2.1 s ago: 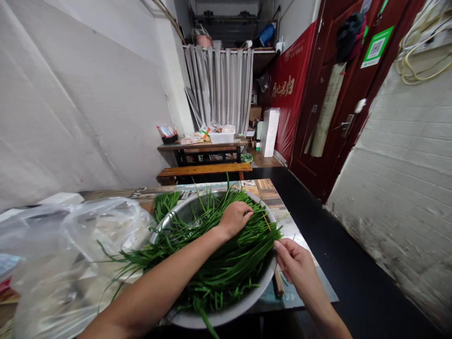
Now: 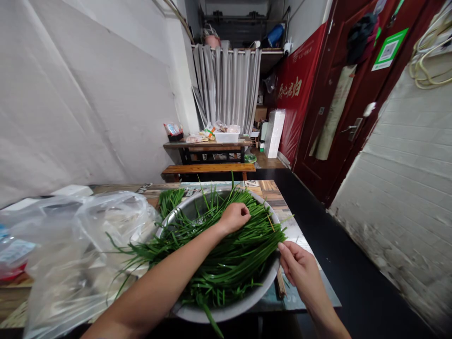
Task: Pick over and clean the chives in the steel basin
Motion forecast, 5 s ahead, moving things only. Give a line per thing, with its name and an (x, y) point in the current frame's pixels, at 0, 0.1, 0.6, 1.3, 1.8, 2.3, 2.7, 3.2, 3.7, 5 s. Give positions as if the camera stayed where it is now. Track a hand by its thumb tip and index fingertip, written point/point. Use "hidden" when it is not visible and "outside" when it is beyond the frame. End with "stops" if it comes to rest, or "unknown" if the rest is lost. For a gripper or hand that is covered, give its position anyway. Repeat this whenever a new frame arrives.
single chive stalk: hidden hidden hidden (233, 225) (234, 225) (236, 223) (237, 224) (241, 230) stops
left hand: (249, 216)/(249, 217) (249, 212)/(250, 214) (256, 211)/(257, 217) (260, 213)/(262, 212) (260, 215)/(262, 212) (260, 214)/(264, 212) (261, 216)/(265, 213) (270, 229)/(273, 230) (263, 213)/(266, 213) (262, 216)/(265, 212)

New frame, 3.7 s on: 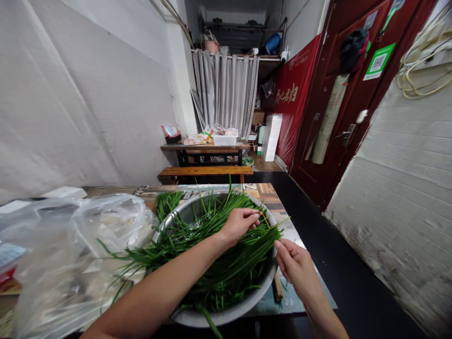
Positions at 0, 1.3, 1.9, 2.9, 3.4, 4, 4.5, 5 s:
left hand: (261, 216)/(264, 216) (260, 219)/(263, 215) (269, 231)/(276, 228) (213, 254)/(222, 247) (241, 207)/(240, 208) (249, 207)/(251, 210) (256, 207)/(257, 211) (258, 211)/(260, 207)
right hand: (274, 241)/(280, 261) (273, 243)/(280, 263) (277, 240)/(282, 260) (277, 249)/(280, 265) (275, 247)/(278, 261) (274, 239)/(273, 243) (270, 231)/(270, 237) (270, 232)/(272, 245)

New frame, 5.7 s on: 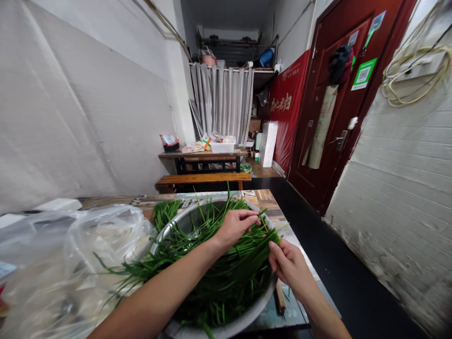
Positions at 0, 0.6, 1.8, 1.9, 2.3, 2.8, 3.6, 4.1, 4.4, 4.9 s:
bunch of chives on a bamboo skewer: (246, 259) (246, 261) (247, 268) (247, 271) (246, 260) stops
left hand: (260, 217)/(261, 215) (259, 220)/(261, 216) (271, 244)/(272, 238) (272, 246)/(273, 244) (261, 223)/(260, 225) (262, 220)/(258, 218) (261, 220)/(258, 218) (261, 220)/(258, 218) (261, 220)/(258, 219) (256, 219)/(257, 215)
right hand: (268, 240)/(272, 256) (269, 242)/(274, 262) (275, 239)/(278, 259) (273, 240)/(276, 259) (272, 241)/(276, 262) (270, 243)/(275, 268) stops

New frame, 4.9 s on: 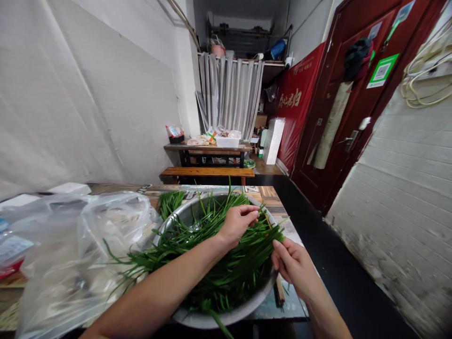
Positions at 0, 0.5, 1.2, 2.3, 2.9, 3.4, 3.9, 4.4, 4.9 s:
left hand: (261, 214)/(262, 210) (264, 216)/(265, 211) (264, 216)/(265, 213) (247, 207)/(252, 205) (248, 209)/(249, 211) (243, 207)/(248, 207) (246, 207)/(248, 207) (263, 215)/(264, 214) (267, 215)/(266, 216)
right hand: (273, 239)/(277, 261) (272, 239)/(276, 261) (271, 240)/(277, 262) (284, 244)/(283, 250) (280, 242)/(278, 249) (279, 242)/(281, 261) (279, 242)/(281, 258) (276, 235)/(279, 252) (275, 236)/(277, 254)

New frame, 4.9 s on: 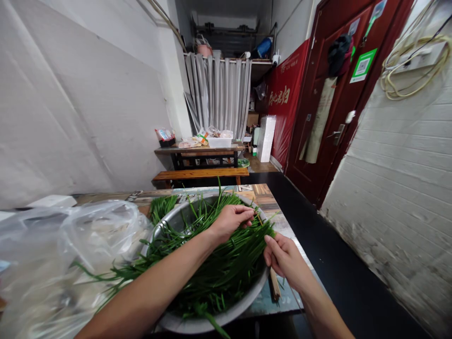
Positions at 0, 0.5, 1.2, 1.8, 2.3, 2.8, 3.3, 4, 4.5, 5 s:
bunch of chives on a bamboo skewer: (243, 252) (243, 252) (264, 264) (254, 258) (253, 254) stops
left hand: (257, 213)/(257, 215) (260, 224)/(261, 223) (237, 219)/(240, 218) (229, 209)/(232, 206) (232, 212)/(238, 212) (238, 212)/(244, 205) (219, 215)/(224, 216) (246, 211)/(249, 211) (260, 211)/(262, 209) (259, 212)/(261, 209)
right hand: (264, 234)/(269, 252) (265, 234)/(263, 248) (301, 252)/(291, 240) (277, 238)/(271, 233) (271, 233)/(266, 226) stops

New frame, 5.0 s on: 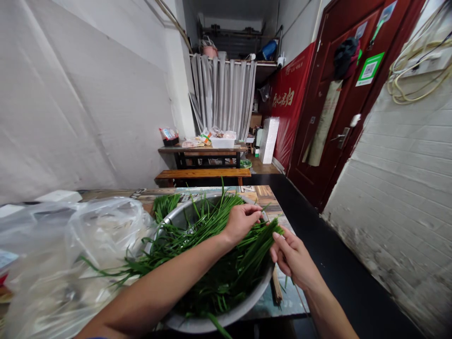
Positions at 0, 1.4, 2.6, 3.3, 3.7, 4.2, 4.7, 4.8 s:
left hand: (263, 213)/(264, 210) (243, 211)/(244, 212) (244, 212)/(243, 212) (255, 211)/(258, 206) (261, 211)/(263, 209) (261, 213)/(263, 208) (266, 226)/(270, 223) (266, 225)/(269, 220)

